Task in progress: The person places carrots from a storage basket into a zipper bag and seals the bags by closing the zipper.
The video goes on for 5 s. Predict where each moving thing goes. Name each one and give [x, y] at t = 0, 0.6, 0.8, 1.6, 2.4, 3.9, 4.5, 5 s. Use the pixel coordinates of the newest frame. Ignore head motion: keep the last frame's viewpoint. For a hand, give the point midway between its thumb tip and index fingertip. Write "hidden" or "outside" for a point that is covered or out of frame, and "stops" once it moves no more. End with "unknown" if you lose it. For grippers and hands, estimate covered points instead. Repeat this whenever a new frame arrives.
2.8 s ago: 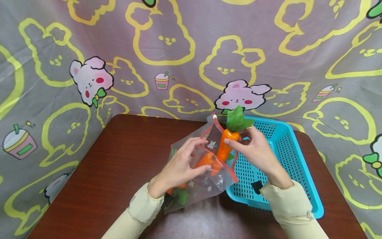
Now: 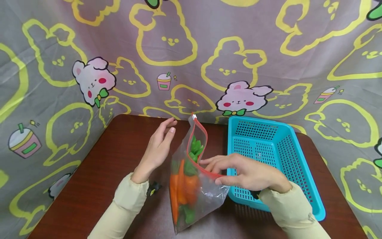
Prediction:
clear zipper bag with red seal: [196, 181] [195, 181] [190, 174] [185, 168] [185, 168] [183, 172] stops
orange toy carrot with green leaves: [191, 186] [194, 188] [194, 181] [195, 171] stops
left hand: [174, 123] [170, 132] [161, 130] [149, 128] [155, 124] [163, 129] stops
right hand: [212, 183] [217, 177] [219, 160] [220, 141] [218, 138] [165, 130] stops

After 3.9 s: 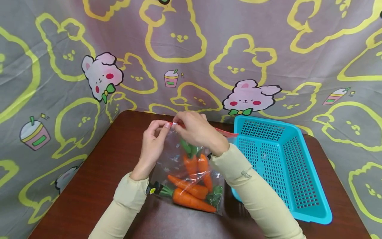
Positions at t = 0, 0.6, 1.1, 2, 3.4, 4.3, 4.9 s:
clear zipper bag with red seal: [190, 169] [190, 169] [190, 168] [189, 168] [188, 166] [186, 164] [185, 162]
left hand: [170, 125] [169, 126] [170, 126] [166, 124] [159, 122] [154, 120] [152, 119]
right hand: [172, 127] [172, 127] [173, 127] [176, 127] [188, 129] [197, 130] [203, 130]

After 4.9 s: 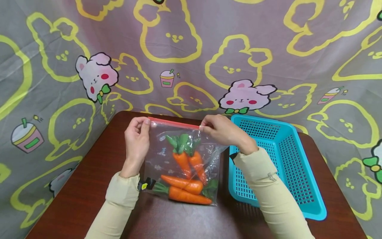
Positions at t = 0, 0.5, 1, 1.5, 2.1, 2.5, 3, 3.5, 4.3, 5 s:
orange toy carrot with green leaves: [196, 163] [195, 161] [194, 161] [194, 160] [192, 160] [191, 160] [190, 160] [188, 165] stops
left hand: [148, 120] [146, 120] [143, 120] [143, 119] [141, 119] [140, 118] [138, 118] [138, 123] [149, 140] [154, 145]
right hand: [200, 130] [205, 131] [211, 132] [215, 131] [220, 132] [222, 132] [224, 133] [221, 132] [219, 132] [212, 138]

